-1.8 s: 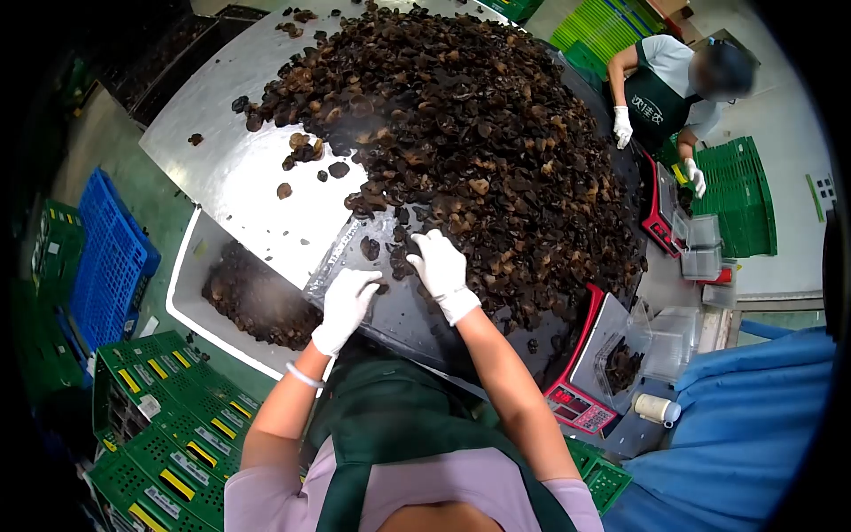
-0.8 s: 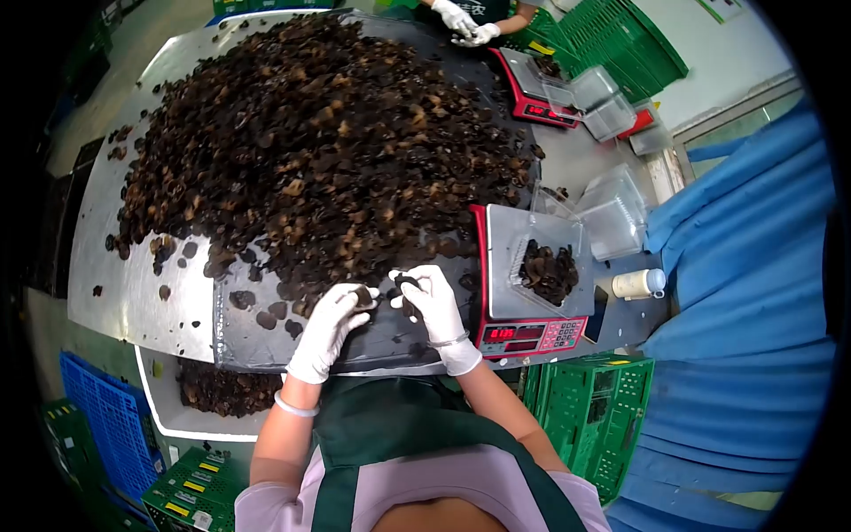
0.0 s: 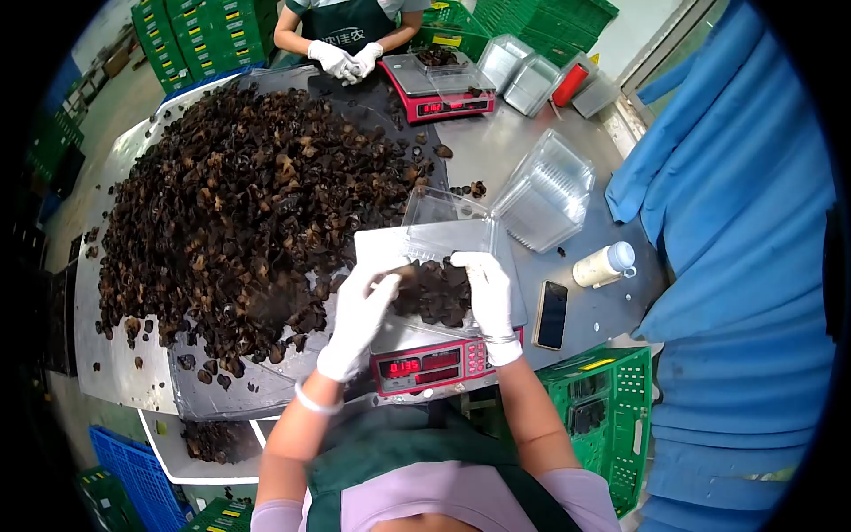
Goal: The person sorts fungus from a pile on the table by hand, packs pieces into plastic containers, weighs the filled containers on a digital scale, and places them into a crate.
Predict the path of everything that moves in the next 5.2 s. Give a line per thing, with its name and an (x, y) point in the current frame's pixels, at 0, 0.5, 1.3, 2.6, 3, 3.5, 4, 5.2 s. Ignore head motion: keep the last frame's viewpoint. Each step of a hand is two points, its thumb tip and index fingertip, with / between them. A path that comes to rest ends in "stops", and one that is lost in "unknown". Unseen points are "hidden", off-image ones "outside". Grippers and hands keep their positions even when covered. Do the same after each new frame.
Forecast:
clear plastic clamshell container: (436, 289) (436, 289) (436, 289) (436, 289) (429, 285) (426, 298) (423, 367) (599, 417)
left hand: (398, 281)/(400, 265) (217, 386)/(210, 376) (386, 341)/(381, 319) (385, 272)/(383, 262) (376, 324)/(373, 299) (386, 336)/(387, 326) (377, 325)/(381, 306) (446, 387)/(450, 371)
right hand: (466, 266)/(455, 264) (550, 269)/(536, 261) (482, 236)/(488, 215) (521, 304)/(512, 295) (477, 226)/(478, 215) (480, 327)/(473, 332) (483, 359)/(488, 326) (625, 385)/(639, 382)

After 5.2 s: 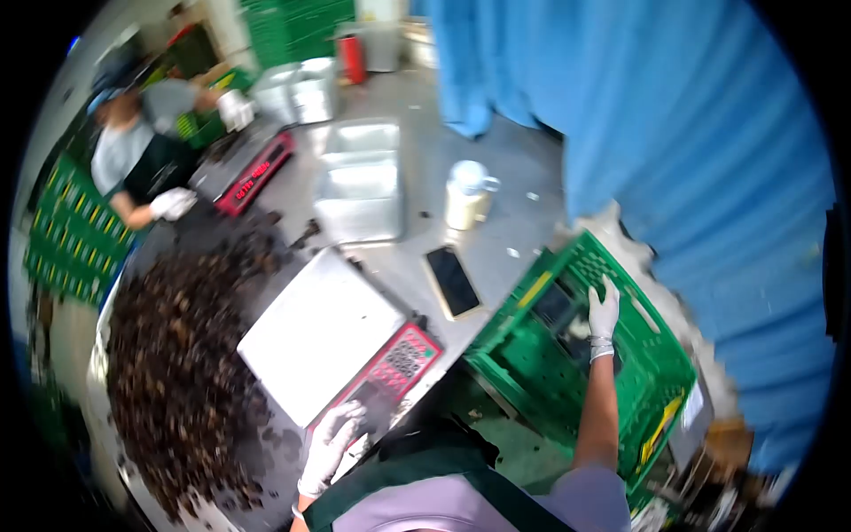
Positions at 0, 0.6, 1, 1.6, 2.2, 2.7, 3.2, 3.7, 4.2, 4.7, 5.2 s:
clear plastic clamshell container: hidden (355, 187) (301, 206) (299, 355) stops
large brown fungus piece: hidden (284, 442) (284, 442) (257, 449) hidden hidden hidden hidden hidden hidden hidden
dark fungus pieces: hidden hidden hidden hidden hidden hidden (294, 434) (288, 438) (278, 409) (321, 341) (321, 341)
left hand: (356, 425)/(357, 408) (323, 489)/(321, 480) (298, 483)/(294, 479) (257, 461)/(262, 449) outside (255, 473)/(245, 465) (270, 493)/(263, 492) (279, 495)/(266, 492) (266, 434)/(254, 425) (243, 448)/(244, 440) (263, 506)/(266, 498)
right hand: (589, 290)/(604, 276) (376, 192)/(386, 187) (332, 220)/(351, 216) (297, 430)/(283, 418) (268, 443)/(266, 441) (250, 455)/(228, 452) (287, 444)/(279, 432) (288, 447)/(268, 436) (261, 423)/(253, 419) (270, 408)/(259, 394) (281, 440)/(271, 430)

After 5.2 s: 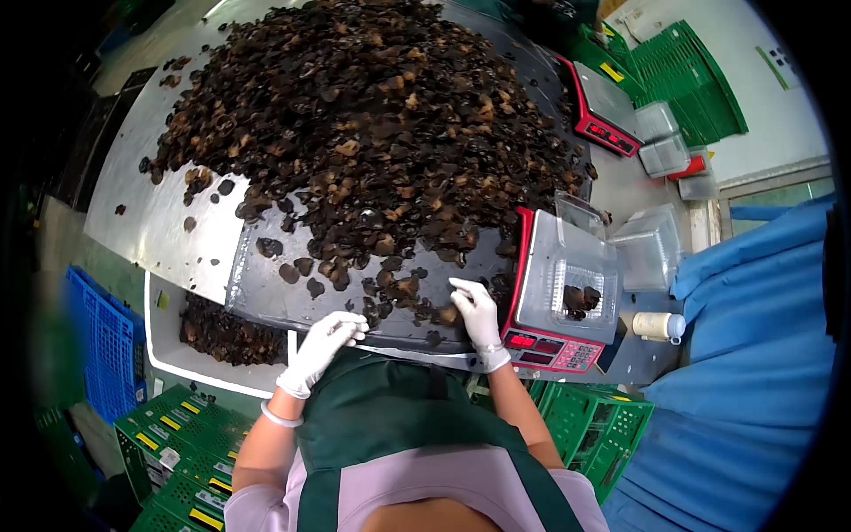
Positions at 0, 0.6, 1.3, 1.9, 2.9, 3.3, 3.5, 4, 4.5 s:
handful of dark fungus: hidden (407, 286) (430, 296) (523, 304) (586, 303) hidden hidden hidden hidden
brown fungus piece: hidden (379, 306) (362, 297) hidden hidden hidden hidden hidden hidden
brown fungus piece: hidden hidden hidden hidden (383, 308) (344, 342) (341, 352) hidden hidden
left hand: (353, 327)/(363, 321) (375, 329)/(377, 304) (347, 287)/(370, 279) (475, 309)/(485, 262) (384, 304)/(381, 301) (334, 328)/(353, 321) (329, 327)/(356, 333) (312, 345)/(315, 348) (318, 295)/(313, 282)
right hand: (452, 298)/(454, 281) (405, 292)/(413, 275) (446, 287)/(424, 266) (546, 293)/(530, 278) (433, 301)/(425, 294) (404, 308)/(393, 302) (362, 333)/(352, 325) (328, 295)/(331, 274) (408, 279)/(404, 266)

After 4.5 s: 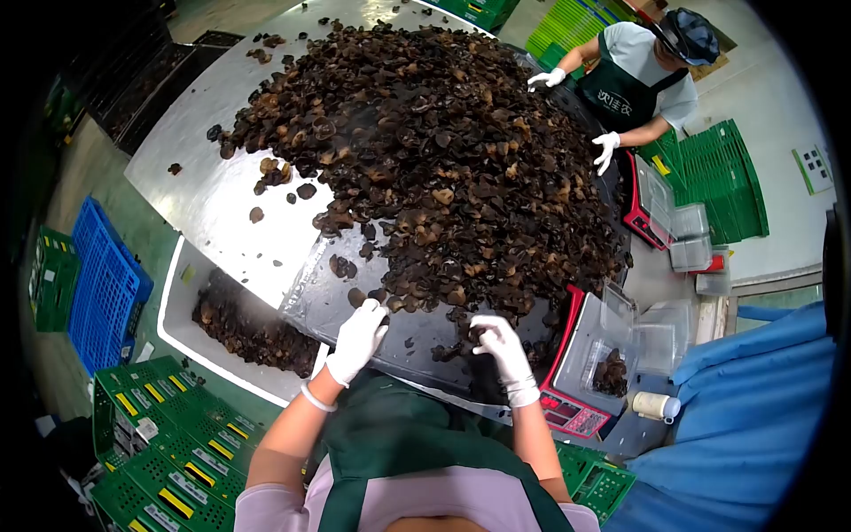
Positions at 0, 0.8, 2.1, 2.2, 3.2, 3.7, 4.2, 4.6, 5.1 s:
handful of dark fungus: hidden hidden (469, 333) (468, 332) (460, 317) (471, 352) (633, 381) (631, 374) hidden
left hand: (386, 327)/(386, 314) (329, 325)/(329, 313) (322, 321)/(335, 342) (358, 333)/(359, 347) (341, 307)/(340, 297) (365, 286)/(364, 276) (616, 336)/(616, 328) (621, 390)/(634, 368) (449, 362)/(460, 350)
right hand: (480, 334)/(476, 321) (461, 341)/(456, 336) (449, 333)/(453, 329) (428, 335)/(435, 325) (455, 312)/(450, 304) (471, 343)/(468, 334) (628, 380)/(635, 370) (617, 381)/(641, 354) (502, 329)/(505, 313)

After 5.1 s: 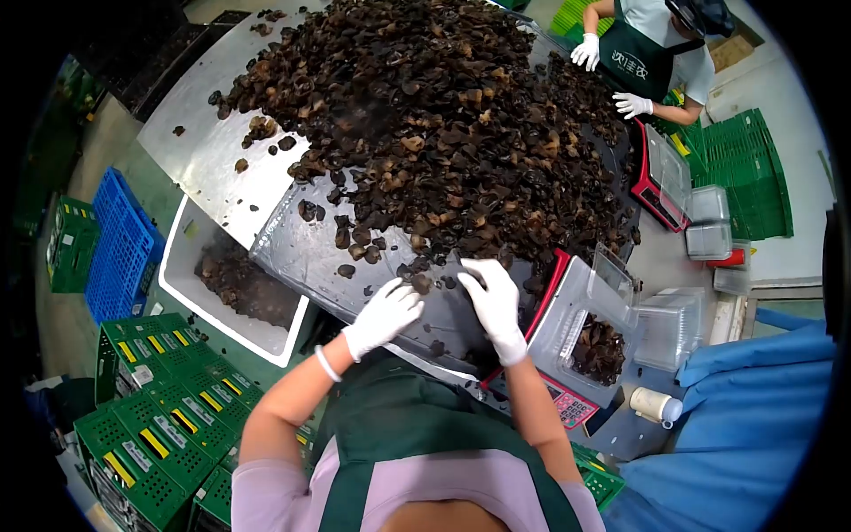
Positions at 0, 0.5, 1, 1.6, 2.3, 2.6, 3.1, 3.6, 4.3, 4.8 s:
handful of dark fungus: hidden hidden hidden hidden (388, 248) (441, 270) (419, 267) (439, 326) hidden hidden
left hand: (409, 317)/(421, 305) (291, 263)/(287, 252) (296, 256)/(298, 243) (335, 274)/(332, 244) (320, 243)/(321, 232) (230, 262)/(218, 242) (365, 266)/(366, 255) (445, 327)/(462, 309) (377, 297)/(374, 284) (342, 293)/(352, 293)
right hand: (460, 281)/(466, 264) (471, 284)/(459, 284) (384, 300)/(382, 289) (395, 281)/(396, 255) (390, 238)/(388, 235) (451, 250)/(440, 244) (416, 249)/(415, 241) (457, 313)/(440, 307) (517, 317)/(522, 304) (444, 303)/(433, 292)

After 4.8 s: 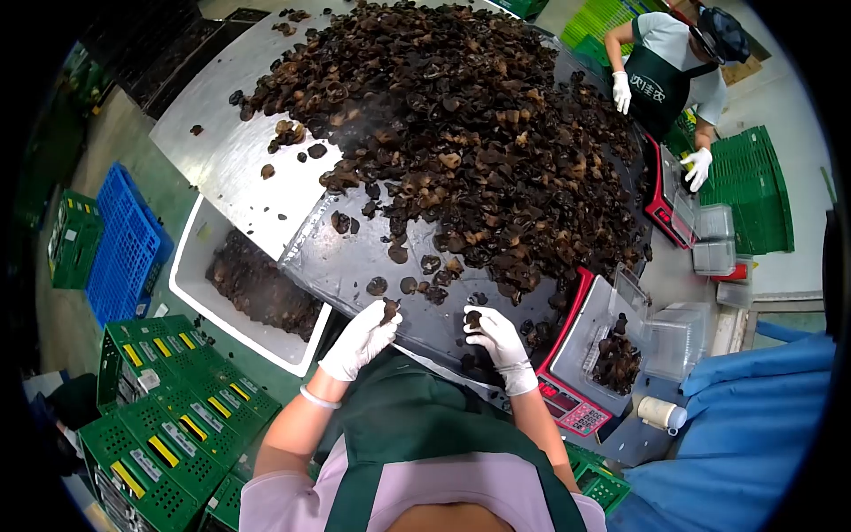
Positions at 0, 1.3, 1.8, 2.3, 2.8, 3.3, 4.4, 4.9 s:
dark fungus piece: hidden hidden (425, 332) (423, 309) (506, 316) (571, 340) hidden hidden
left hand: (380, 309)/(390, 308) (397, 311)/(398, 311) (425, 344)/(425, 327) (421, 319)/(423, 307) (511, 311)/(521, 297) (575, 342)/(580, 325) (561, 388)/(572, 375) (426, 331)/(419, 319)
right hand: (481, 319)/(468, 309) (462, 292)/(478, 277) (478, 339)/(485, 322) (455, 312)/(451, 299) (601, 385)/(586, 369) (676, 392)/(669, 383) (616, 330)/(623, 318) (580, 344)/(583, 333)

